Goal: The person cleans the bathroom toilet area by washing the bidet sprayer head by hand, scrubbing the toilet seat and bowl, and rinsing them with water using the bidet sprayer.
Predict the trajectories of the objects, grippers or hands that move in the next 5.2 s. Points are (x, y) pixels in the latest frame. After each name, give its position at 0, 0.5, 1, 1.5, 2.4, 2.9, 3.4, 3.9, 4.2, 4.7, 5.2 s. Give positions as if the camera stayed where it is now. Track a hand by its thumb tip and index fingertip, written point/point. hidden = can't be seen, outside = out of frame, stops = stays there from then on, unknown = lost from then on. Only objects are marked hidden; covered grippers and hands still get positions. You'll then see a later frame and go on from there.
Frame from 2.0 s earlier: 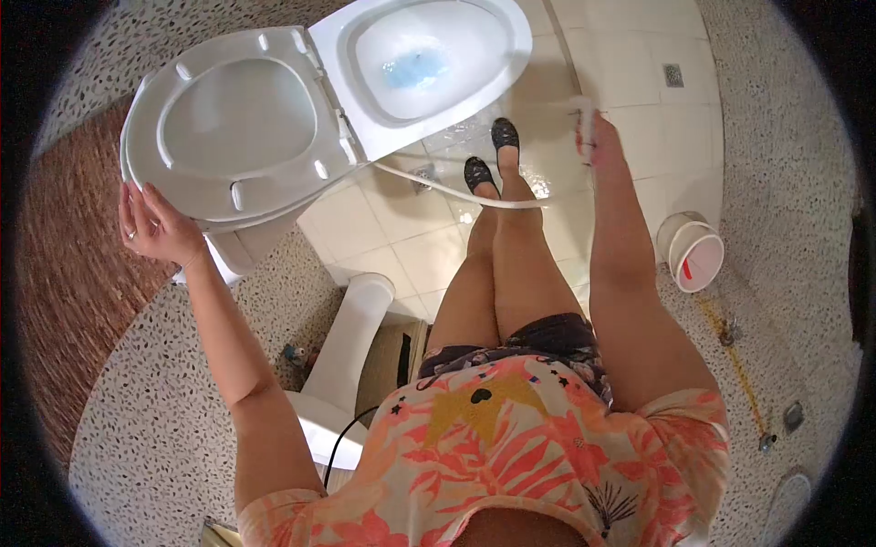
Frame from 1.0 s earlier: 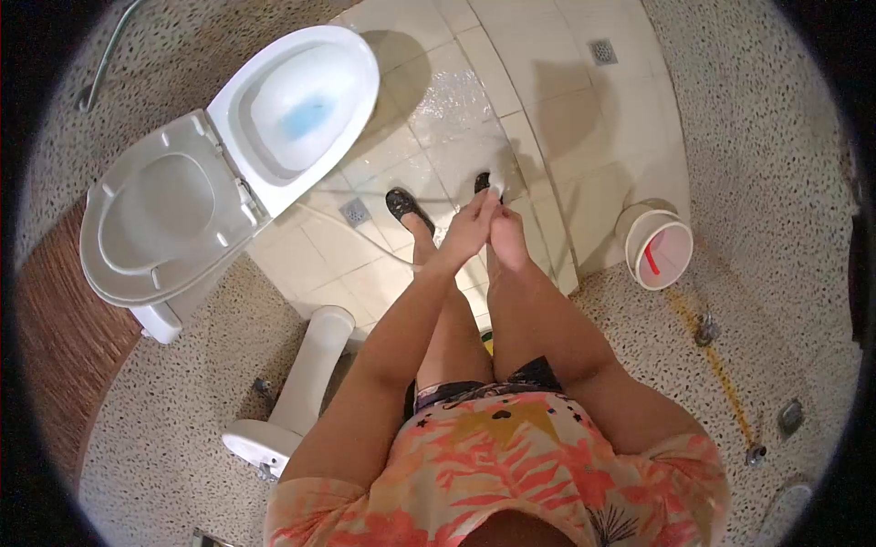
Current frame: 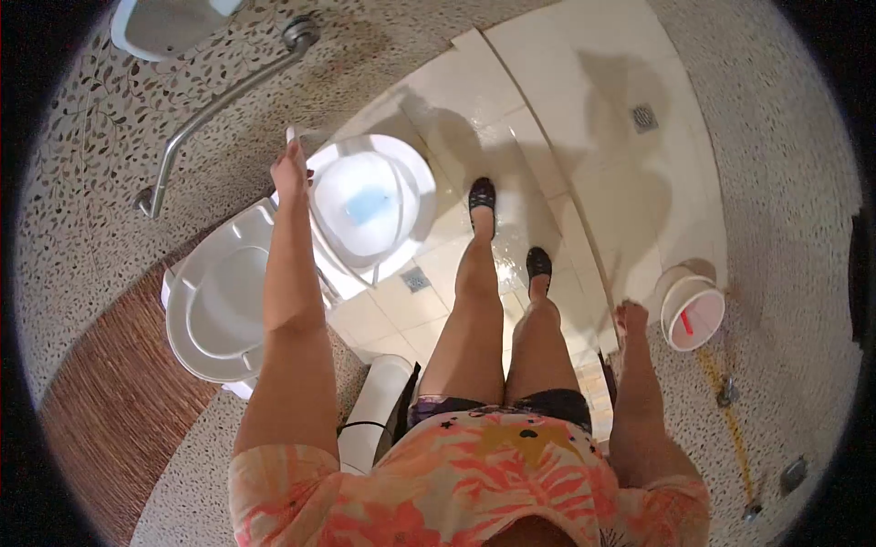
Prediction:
white handheld bidet sprayer: (292, 144) (235, 173) (320, 104) (329, 91) (443, 84) (539, 180) (572, 276) (490, 372) (470, 413) (461, 435) (444, 413)
left hand: (295, 142)/(302, 150) (235, 168)/(245, 178) (310, 100)/(327, 107) (330, 86)/(336, 97) (442, 74)/(446, 90) (547, 175)/(534, 189) (580, 281)/(562, 277) (492, 372)/(485, 371) (471, 422)/(468, 417) (460, 442)/(459, 429) (445, 423)/(445, 412)
right hand: (622, 299)/(620, 303) (580, 265)/(578, 271) (583, 263)/(581, 267) (579, 283)/(577, 287) (577, 305)/(574, 307) (606, 340)/(602, 341) (608, 361)/(607, 362) (597, 375)/(596, 377) (561, 393)/(560, 390) (477, 388)/(476, 386) (443, 363)/(438, 364)

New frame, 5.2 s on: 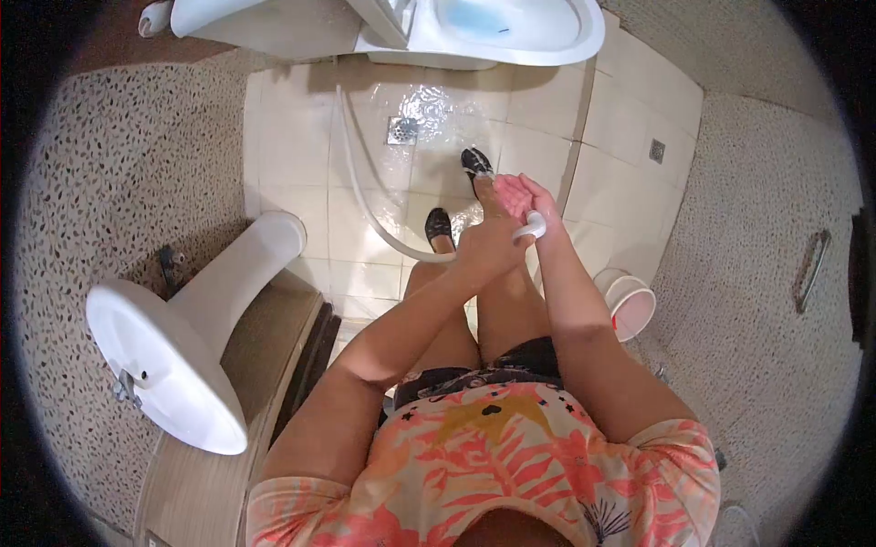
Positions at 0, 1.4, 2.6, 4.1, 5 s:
white handheld bidet sprayer: (528, 228) (480, 123) (641, 56) (660, 143) (562, 114)
left hand: (530, 242)/(517, 233) (493, 138)/(480, 125) (643, 65)/(628, 62) (665, 150)/(650, 143) (574, 122)/(555, 121)
right hand: (524, 173)/(507, 176) (575, 258)/(570, 259) (637, 266)/(632, 269) (636, 256)/(632, 260) (621, 217)/(618, 218)

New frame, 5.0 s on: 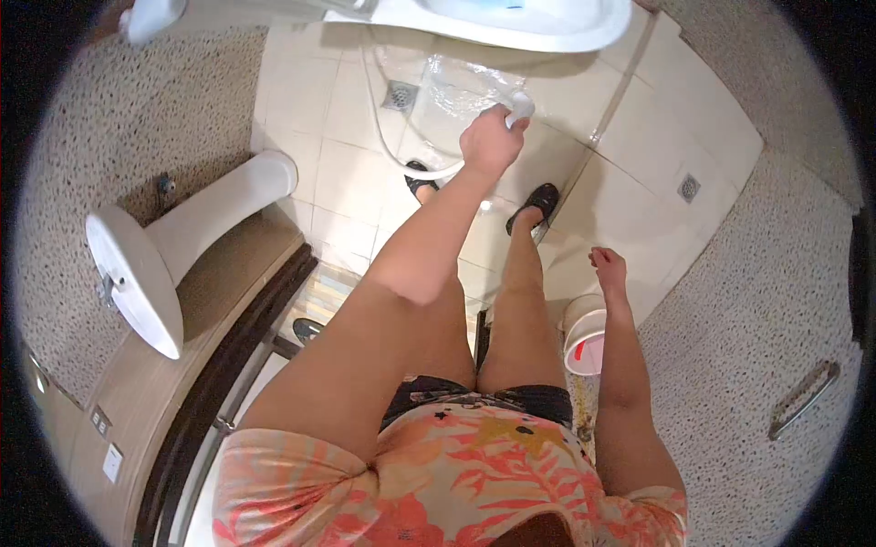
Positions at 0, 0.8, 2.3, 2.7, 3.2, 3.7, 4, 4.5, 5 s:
white handheld bidet sprayer: (516, 111) (428, 196) (185, 70) (254, 111) (224, 118) (150, 157) hidden hidden hidden
left hand: (527, 122)/(508, 117) (427, 211)/(426, 201) (192, 70)/(208, 72) (256, 107)/(272, 113) (232, 131)/(245, 130) (164, 153)/(174, 148) unknown
right hand: (593, 251)/(591, 250) (467, 167)/(450, 174) (442, 60)/(452, 64) (431, 66)/(440, 71) (274, 144)/(289, 145) (403, 92)/(420, 98) (327, 102)/(342, 93) (377, 25)/(388, 22) (298, 86)/(302, 77)

